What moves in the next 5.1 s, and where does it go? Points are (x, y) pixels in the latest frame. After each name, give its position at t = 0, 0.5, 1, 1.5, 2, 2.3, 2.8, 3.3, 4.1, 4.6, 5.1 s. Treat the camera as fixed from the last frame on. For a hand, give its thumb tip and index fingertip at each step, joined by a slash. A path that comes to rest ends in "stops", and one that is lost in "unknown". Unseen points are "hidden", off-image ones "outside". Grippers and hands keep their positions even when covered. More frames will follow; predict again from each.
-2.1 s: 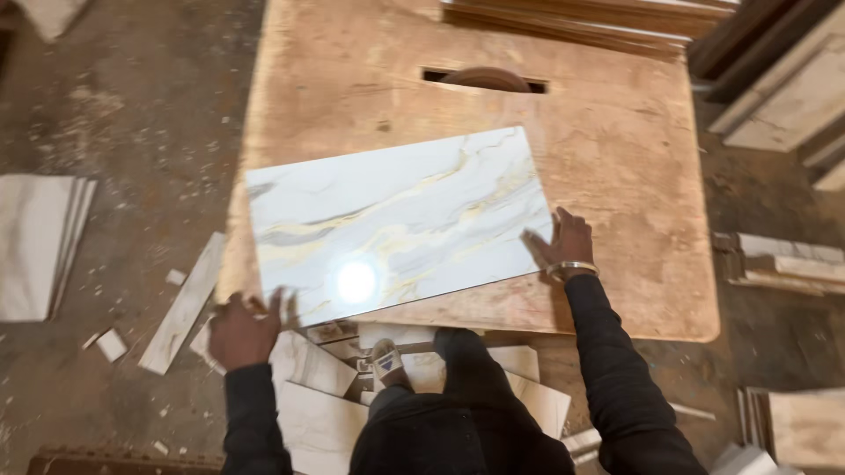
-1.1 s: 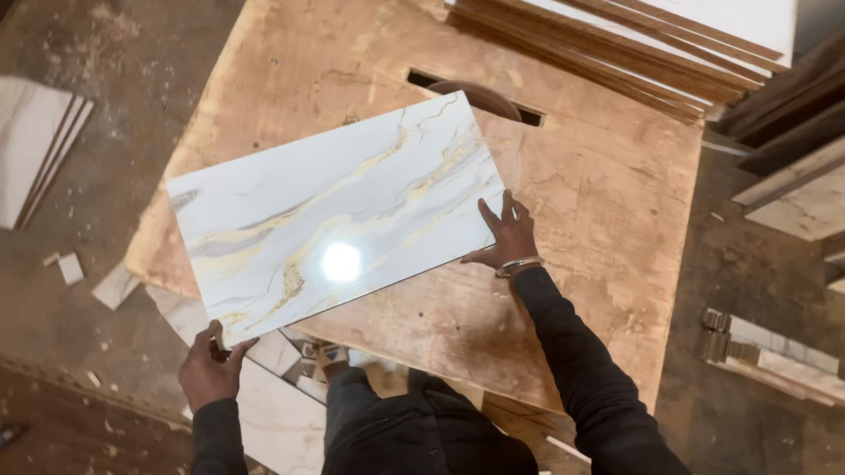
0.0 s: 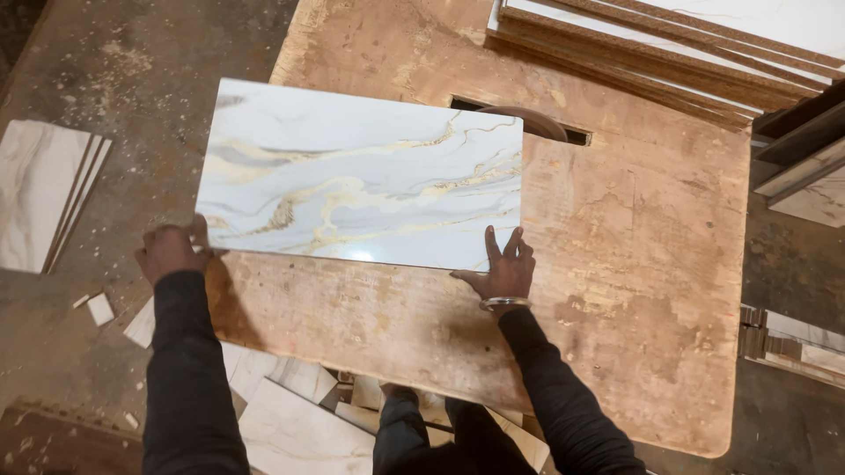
white marble-patterned panel with gold veins: (363, 177) (351, 156) (365, 220) (448, 270) (470, 272) (460, 269) (393, 233) (352, 164) (349, 183) (411, 246) (479, 271)
left hand: (218, 243)/(201, 221) (226, 214)/(199, 176) (277, 351)/(242, 320) (451, 446)/(415, 401) (489, 444)/(455, 404) (446, 442)/(418, 403) (285, 371)/(281, 317) (194, 219)/(212, 169) (235, 270)/(203, 212) (358, 411)/(311, 366) (504, 456)/(465, 404)
right hand: (446, 271)/(489, 219) (429, 261)/(477, 211) (483, 279)/(506, 213) (573, 252)/(567, 186) (589, 238)/(581, 175) (582, 255)/(583, 192) (515, 277)/(542, 223) (452, 267)/(493, 232) (462, 265)/(494, 227) (542, 254)/(549, 208) (599, 212)/(588, 168)

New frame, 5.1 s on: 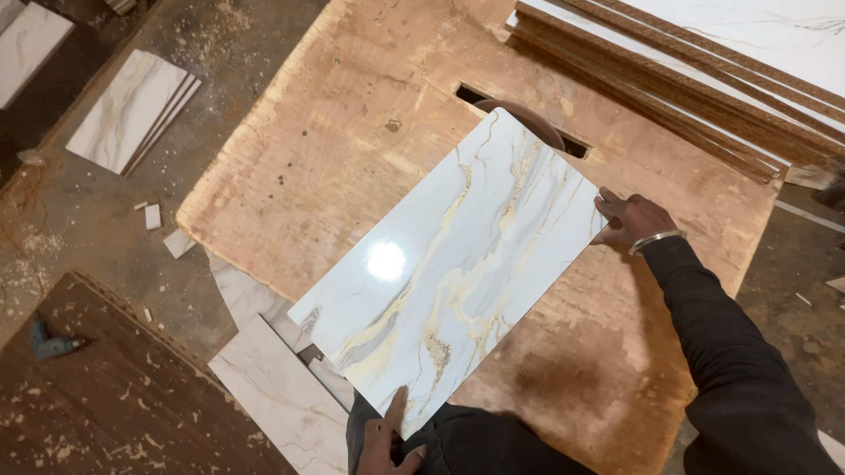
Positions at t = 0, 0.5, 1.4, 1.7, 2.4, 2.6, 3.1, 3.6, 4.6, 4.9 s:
white marble-patterned panel with gold veins: (448, 267) (457, 267) (416, 286) (464, 274) (489, 300) (496, 287) (477, 292) (430, 272) (479, 297) (517, 299)
left hand: (418, 449)/(399, 388) (443, 447)/(414, 395) (308, 352)/(256, 330) (345, 294)/(309, 259) (367, 246)/(397, 203) (378, 224)/(408, 186) (373, 214)/(412, 176) (366, 163)/(413, 144) (372, 223)/(407, 188) (385, 247)/(411, 205)
right hand: (588, 242)/(589, 195) (592, 239)/(595, 185) (548, 347)/(577, 361) (565, 391)/(591, 419) (492, 453)/outside (492, 439)/outside (456, 452)/(453, 474) (338, 407)/(333, 426) (460, 453)/outside (542, 445)/outside

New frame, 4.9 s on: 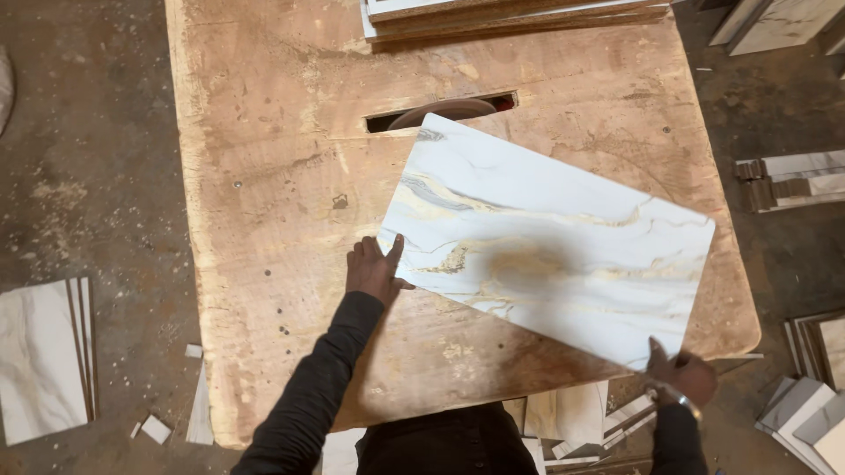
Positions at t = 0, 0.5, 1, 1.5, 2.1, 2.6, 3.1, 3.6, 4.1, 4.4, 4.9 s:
white marble-patterned panel with gold veins: (544, 240) (567, 188) (559, 183) (542, 225) (494, 266) (440, 274) (429, 275) (481, 308) (504, 282) (486, 265) (391, 289)
left hand: (406, 286)/(399, 235) (469, 282)/(441, 240) (466, 281)/(437, 240) (417, 285)/(402, 236) (344, 262)/(358, 213) (300, 202)/(333, 168) (304, 163)/(331, 150) (331, 309)/(330, 252) (372, 378)/(343, 343) (358, 367)/(310, 349) (214, 437)/(219, 451)
right hand: (645, 332)/(664, 365) (696, 215)/(733, 240) (697, 215)/(730, 232) (661, 313)/(691, 337) (550, 416)/(558, 443) (425, 447)/(433, 471) (403, 439)/(397, 467) (558, 412)/(550, 435) (630, 339)/(656, 366) (605, 304)/(636, 325) (479, 282)/(512, 274)

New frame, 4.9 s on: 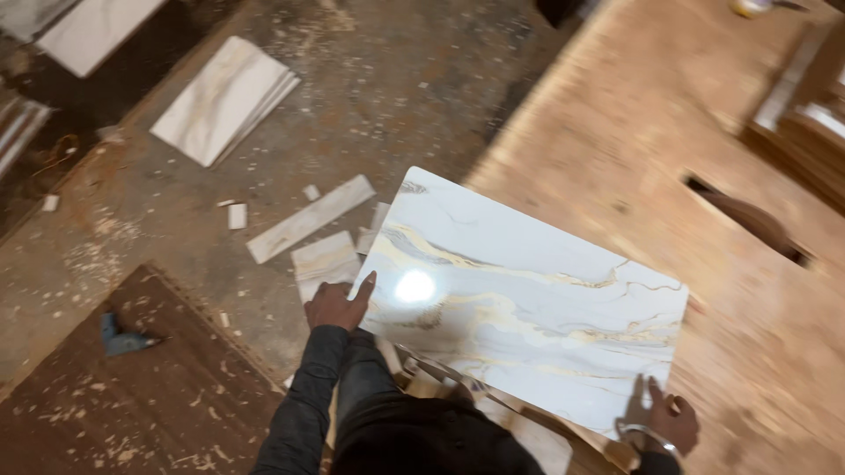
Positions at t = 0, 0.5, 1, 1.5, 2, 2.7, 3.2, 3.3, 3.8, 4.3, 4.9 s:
white marble-patterned panel with gold veins: (522, 303) (422, 231) (294, 146) (240, 117) (232, 105) stops
left hand: (374, 280)/(350, 290) (207, 229)/(212, 256) (129, 200)/(149, 224) (121, 141)/(146, 161) (163, 155)/(167, 170) (239, 111)/(258, 126) (480, 172)/(484, 190) (551, 182)/(547, 199) (837, 155)/(762, 178) outside/(833, 85) (812, 114)/(797, 126)
right hand: (649, 370)/(673, 390) (532, 218)/(552, 246) (346, 59)/(371, 62) (245, 24)/(261, 22) (250, 59)/(261, 48) (306, 112)/(307, 114) (562, 234)/(561, 230) (634, 283)/(631, 277) outside outside outside

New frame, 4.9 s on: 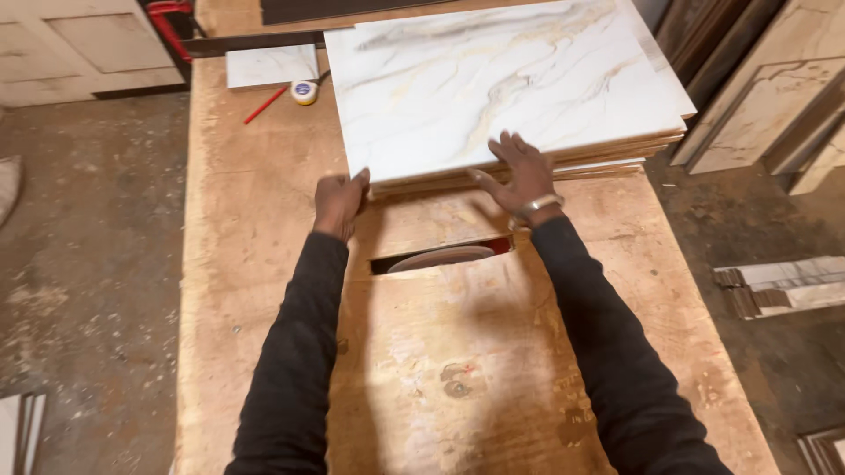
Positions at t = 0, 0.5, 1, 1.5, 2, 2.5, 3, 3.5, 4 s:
white marble-patterned panel with gold and grey veins: (508, 86) (453, 228) outside outside outside outside (381, 462) (299, 410) (278, 387)
left hand: (370, 168)/(368, 186) (355, 374)/(351, 375) outside outside outside outside outside outside outside/(118, 452)
right hand: (467, 176)/(488, 139) (545, 209)/(542, 207) outside outside/(545, 414) (523, 459)/(512, 368) (513, 418)/(494, 330) (504, 416)/(493, 337) (435, 436)/(458, 372) (417, 432)/(444, 375)

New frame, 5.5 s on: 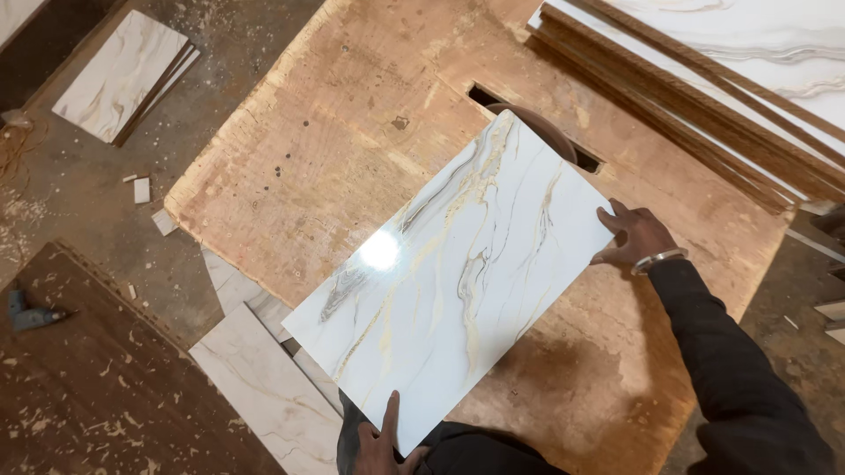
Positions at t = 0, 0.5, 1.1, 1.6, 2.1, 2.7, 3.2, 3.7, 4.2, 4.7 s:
white marble-patterned panel with gold and grey veins: (453, 274) (424, 262) (365, 187) (365, 120) (365, 136) (443, 282) (516, 319) (498, 289) (463, 285) (404, 248)
left hand: (422, 457)/(391, 393) (338, 421)/(324, 367) (219, 257)/(222, 197) (219, 122)/(243, 64) (239, 154)/(245, 89) (319, 260)/(307, 191) (384, 267)/(414, 216) (380, 216)/(409, 178) (378, 182)/(415, 159) (383, 96)/(425, 110)
right hand: (584, 265)/(593, 203) (560, 292)/(580, 245) (465, 288)/(500, 261) (416, 260)/(455, 251) (424, 270)/(462, 259) (499, 432)/(520, 441) (529, 474)/outside (496, 441)/(494, 468) (411, 443)/(392, 459) (296, 358)/(277, 374)

